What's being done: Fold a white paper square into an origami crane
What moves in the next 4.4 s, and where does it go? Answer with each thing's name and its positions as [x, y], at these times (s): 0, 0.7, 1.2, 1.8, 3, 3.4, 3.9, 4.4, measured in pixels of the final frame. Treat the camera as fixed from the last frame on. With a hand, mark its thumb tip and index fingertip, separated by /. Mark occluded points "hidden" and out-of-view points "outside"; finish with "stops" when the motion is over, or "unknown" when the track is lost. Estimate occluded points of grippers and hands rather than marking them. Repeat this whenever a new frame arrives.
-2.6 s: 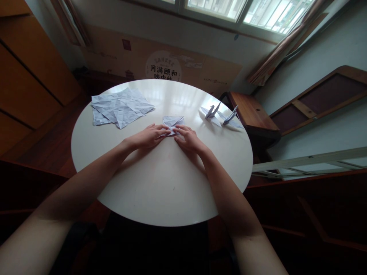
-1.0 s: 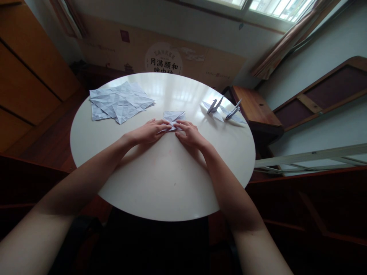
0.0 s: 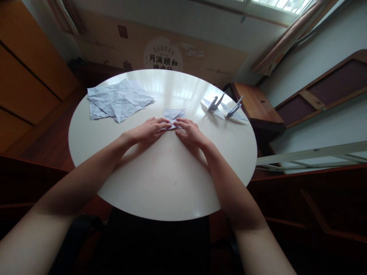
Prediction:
partly folded white origami paper: [174, 118] [174, 117] [174, 117] [174, 118] [172, 123] [172, 122] [170, 119] [164, 118]
left hand: [166, 130]/[173, 128] [165, 130]/[173, 127] [166, 130]/[173, 127] [165, 130]/[173, 127] [166, 128]/[168, 127] [161, 123]/[164, 124] [159, 114]/[158, 112] [155, 112]/[154, 111]
right hand: [176, 131]/[172, 123] [176, 131]/[171, 123] [176, 131]/[173, 123] [176, 131]/[172, 123] [179, 125]/[175, 121] [186, 116]/[185, 108] [197, 108]/[192, 100] [188, 111]/[182, 107]

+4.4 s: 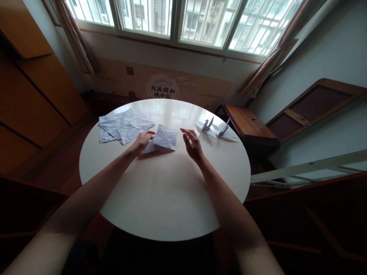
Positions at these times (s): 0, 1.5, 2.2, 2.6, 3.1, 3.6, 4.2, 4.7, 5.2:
partly folded white origami paper: [163, 140] [171, 145] [171, 143] [172, 142] stops
left hand: [156, 135]/[155, 134] [166, 152]/[168, 145] [167, 155]/[167, 152] [166, 150]/[165, 152] [164, 148]/[170, 147] [164, 149]/[171, 150] [167, 151]/[171, 149] stops
right hand: [183, 135]/[178, 130] [181, 145]/[175, 141] [178, 146]/[172, 144] [178, 147]/[175, 148] [176, 145]/[178, 147] [177, 147]/[175, 146] [173, 150]/[171, 149] stops

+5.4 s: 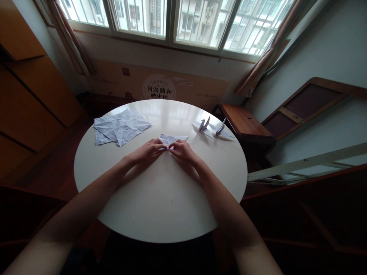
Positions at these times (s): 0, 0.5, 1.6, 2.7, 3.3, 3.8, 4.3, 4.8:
partly folded white origami paper: [169, 141] [169, 141] [169, 153] [160, 146] stops
left hand: [163, 152]/[169, 150] [163, 152]/[168, 150] [163, 151]/[167, 148] [163, 158]/[167, 148] [162, 148]/[167, 147] [157, 149]/[166, 148] [154, 149]/[163, 148] [158, 147]/[163, 145]
right hand: [169, 151]/[168, 149] [170, 151]/[167, 149] [174, 146]/[175, 145] [171, 149]/[167, 149] [170, 150]/[167, 150] [172, 148]/[166, 149] [176, 148]/[172, 149] [171, 150]/[166, 148]

